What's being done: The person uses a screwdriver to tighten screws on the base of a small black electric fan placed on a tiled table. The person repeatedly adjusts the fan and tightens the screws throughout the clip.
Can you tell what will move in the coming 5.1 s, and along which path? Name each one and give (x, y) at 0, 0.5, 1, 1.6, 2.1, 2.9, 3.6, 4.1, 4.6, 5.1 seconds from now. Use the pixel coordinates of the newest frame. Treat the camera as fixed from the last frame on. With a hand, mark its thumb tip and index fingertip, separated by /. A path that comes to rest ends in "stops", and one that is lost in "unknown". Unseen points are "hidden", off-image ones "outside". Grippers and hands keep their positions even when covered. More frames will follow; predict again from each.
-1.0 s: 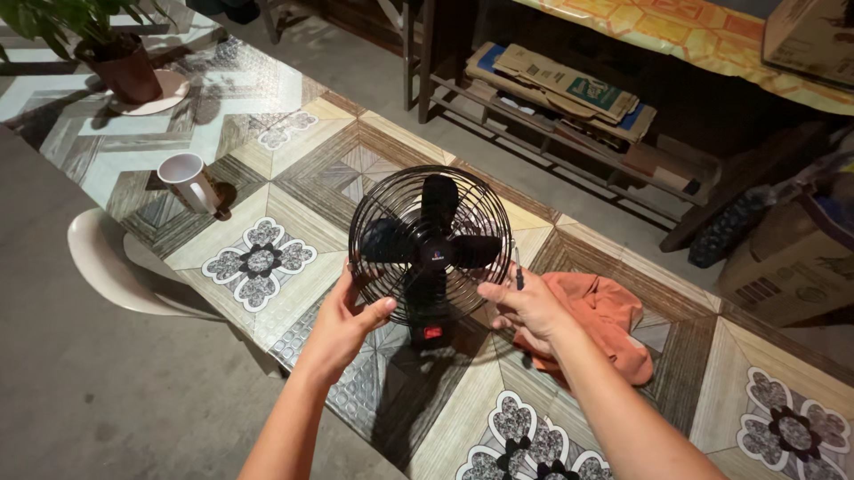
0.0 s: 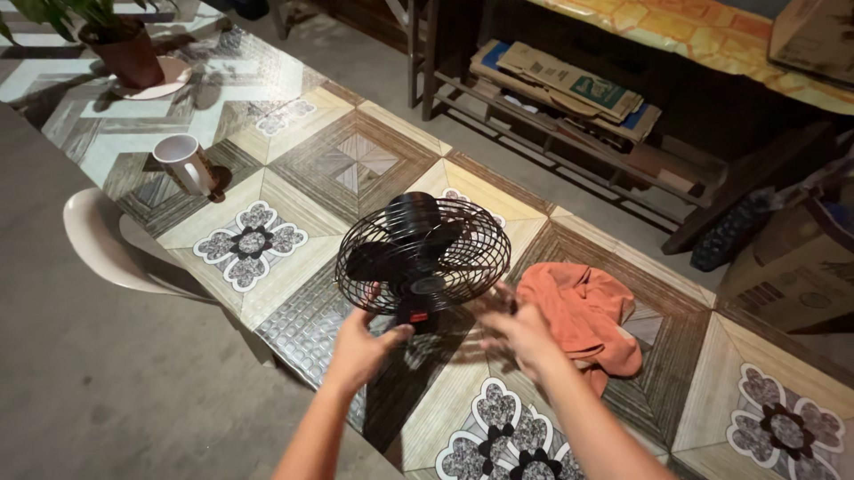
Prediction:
black-handled screwdriver: (512, 304) (560, 425) (558, 426) (558, 422) (557, 423) (558, 423) (562, 350) (543, 282) stops
left hand: (408, 329)/(386, 287) (415, 307)/(415, 298) (423, 309)/(413, 296) (426, 307)/(416, 293) (426, 305)/(421, 298) (426, 301)/(420, 293) (423, 302)/(419, 294) (348, 310)/(342, 290) (346, 295)/(345, 271) (337, 282)/(350, 262)
right hand: (484, 321)/(495, 295) (530, 421)/(523, 409) (530, 423)/(522, 416) (530, 422)/(522, 414) (531, 420)/(523, 414) (532, 420)/(523, 413) (543, 348)/(532, 340) (526, 277)/(516, 258) (518, 276)/(514, 262) (515, 264)/(513, 259)

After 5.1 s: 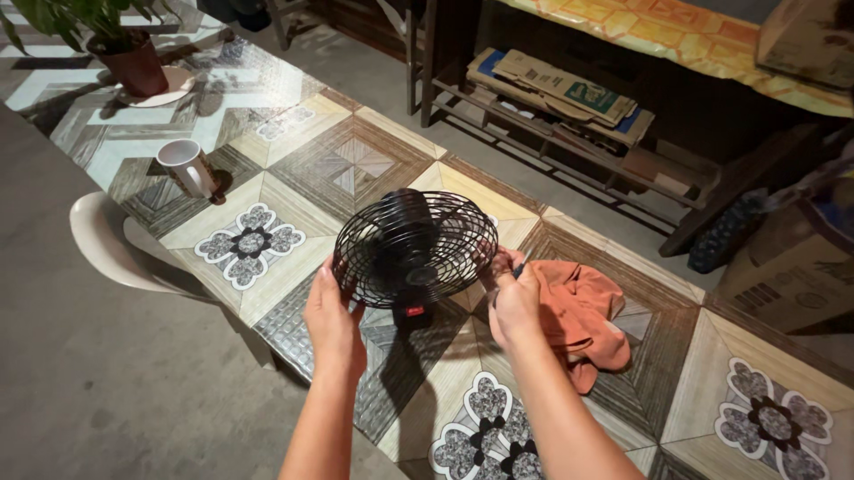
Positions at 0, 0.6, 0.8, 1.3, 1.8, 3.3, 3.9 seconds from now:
black-handled screwdriver: (519, 269) (514, 267) (517, 271) (516, 272) (517, 271) (516, 344) (518, 350)
left hand: (321, 272)/(336, 254) (320, 277)/(336, 258) (320, 274)/(337, 256) (334, 282)/(328, 260) (340, 284)/(330, 262) (290, 340)/(347, 316) (354, 336)/(371, 327)
right hand: (496, 256)/(494, 251) (497, 248)/(487, 247) (500, 258)/(490, 255) (501, 255)/(490, 240) (501, 254)/(489, 246) (512, 315)/(492, 288) (515, 325)/(494, 292)

